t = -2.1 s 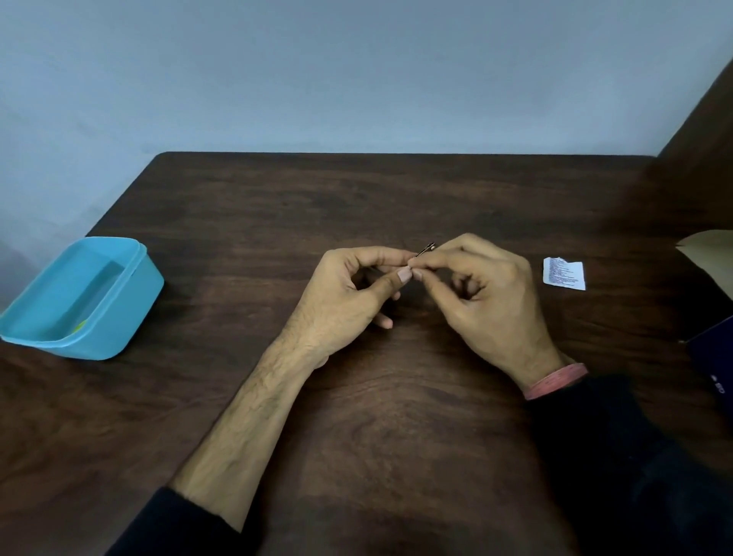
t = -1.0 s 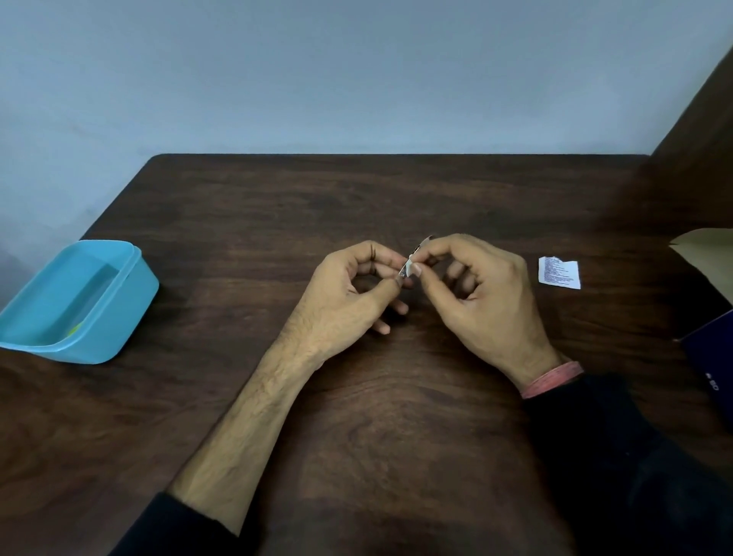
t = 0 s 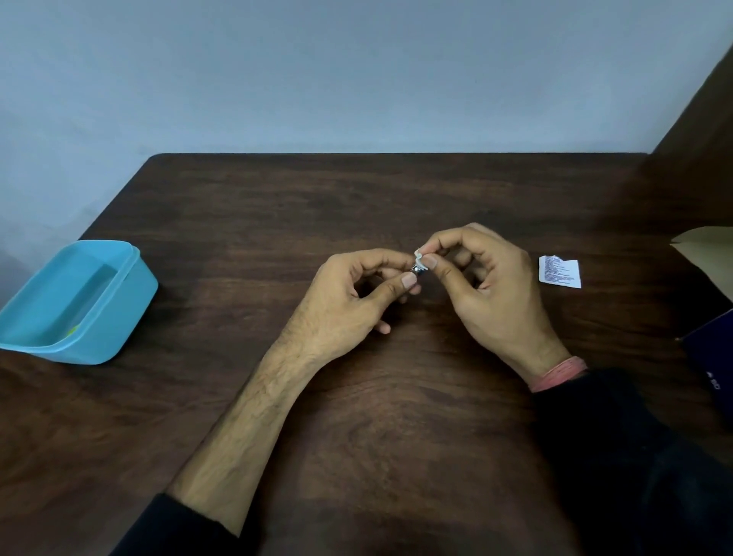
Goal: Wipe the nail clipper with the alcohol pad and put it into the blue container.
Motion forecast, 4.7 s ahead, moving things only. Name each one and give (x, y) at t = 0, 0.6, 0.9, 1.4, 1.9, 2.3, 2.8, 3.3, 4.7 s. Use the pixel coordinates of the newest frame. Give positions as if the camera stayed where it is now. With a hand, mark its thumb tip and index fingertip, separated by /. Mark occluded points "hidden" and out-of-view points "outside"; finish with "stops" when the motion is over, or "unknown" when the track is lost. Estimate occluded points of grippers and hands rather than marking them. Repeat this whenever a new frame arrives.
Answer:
metal nail clipper: (418, 269) (415, 263) (415, 263) (419, 261) (412, 252) (414, 240) (413, 242) (405, 242) (18, 299)
small white alcohol pad: (419, 258) (422, 256) (424, 256) (435, 250) (431, 256) (417, 267) (408, 272) (400, 276) (146, 329)
left hand: (406, 279)/(416, 270) (401, 274)/(412, 262) (400, 274)/(411, 262) (399, 274)/(412, 261) (395, 264)/(407, 253) (394, 248)/(410, 242) (410, 261)/(404, 243) (391, 251)/(395, 242) (27, 309)/(5, 305)
right hand: (431, 260)/(427, 257) (439, 258)/(433, 255) (440, 256)/(434, 255) (447, 251)/(442, 249) (442, 252)/(431, 244) (424, 264)/(423, 260) (415, 262)/(415, 263) (406, 273)/(404, 266) (157, 320)/(145, 323)

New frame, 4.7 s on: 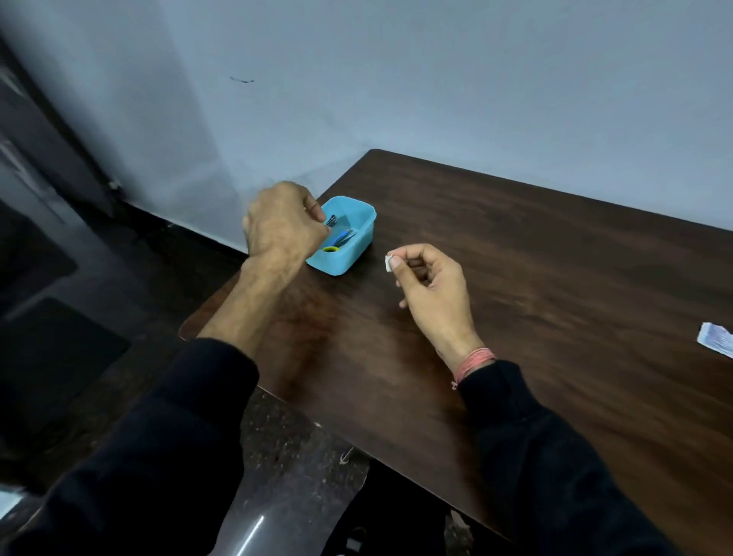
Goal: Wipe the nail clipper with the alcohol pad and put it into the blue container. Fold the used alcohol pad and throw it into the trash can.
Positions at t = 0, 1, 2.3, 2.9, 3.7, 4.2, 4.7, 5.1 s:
metal nail clipper: (330, 221) (328, 241) hidden hidden hidden hidden hidden hidden
small white alcohol pad: (389, 263) (426, 273) (648, 314) (652, 316) outside (729, 332) (724, 340) (724, 338)
left hand: (318, 229)/(315, 223) (426, 274)/(418, 264) (633, 305)/(636, 310) (642, 305)/(640, 299) (732, 315)/(724, 302) (730, 329)/(700, 304) (732, 335)/(705, 320) (723, 337)/(708, 317)
right hand: (395, 260)/(392, 259) (435, 278)/(432, 270) (655, 328)/(663, 325) (661, 324)/(659, 323) outside outside stops

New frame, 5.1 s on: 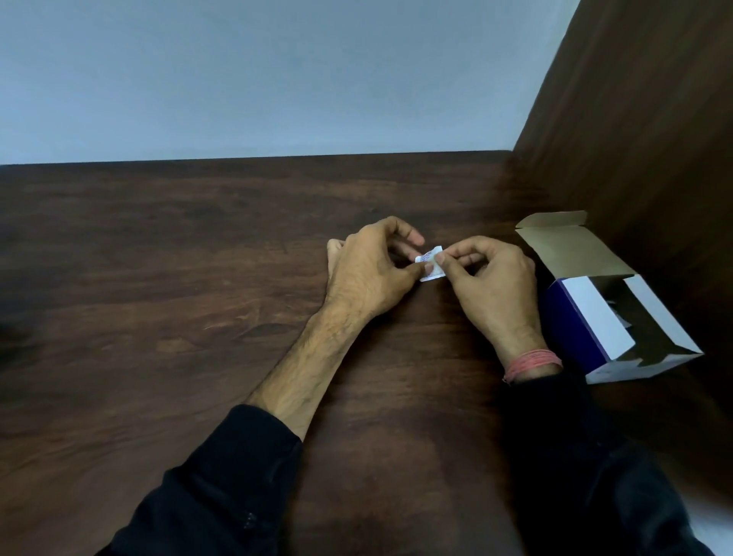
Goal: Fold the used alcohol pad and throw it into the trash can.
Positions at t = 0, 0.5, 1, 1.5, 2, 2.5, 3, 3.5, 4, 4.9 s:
torn white printed pad wrapper: (432, 264) (429, 255) (427, 243) (422, 241) (426, 244) (421, 248) (431, 242) (430, 248) (493, 362) outside
left hand: (431, 259)/(415, 245) (427, 244)/(430, 241) (423, 247)/(420, 243) (413, 243)/(415, 233) (416, 240)/(422, 233) (398, 250)/(421, 242) (420, 245)/(416, 219) (420, 252)/(410, 225) (444, 314)/(440, 308) outside
right hand: (441, 253)/(446, 256) (436, 250)/(442, 248) (435, 244)/(441, 234) (433, 243)/(430, 232) (436, 242)/(435, 233) (436, 243)/(431, 237) (437, 249)/(439, 228) (431, 255)/(431, 246) (459, 320)/(455, 302) outside

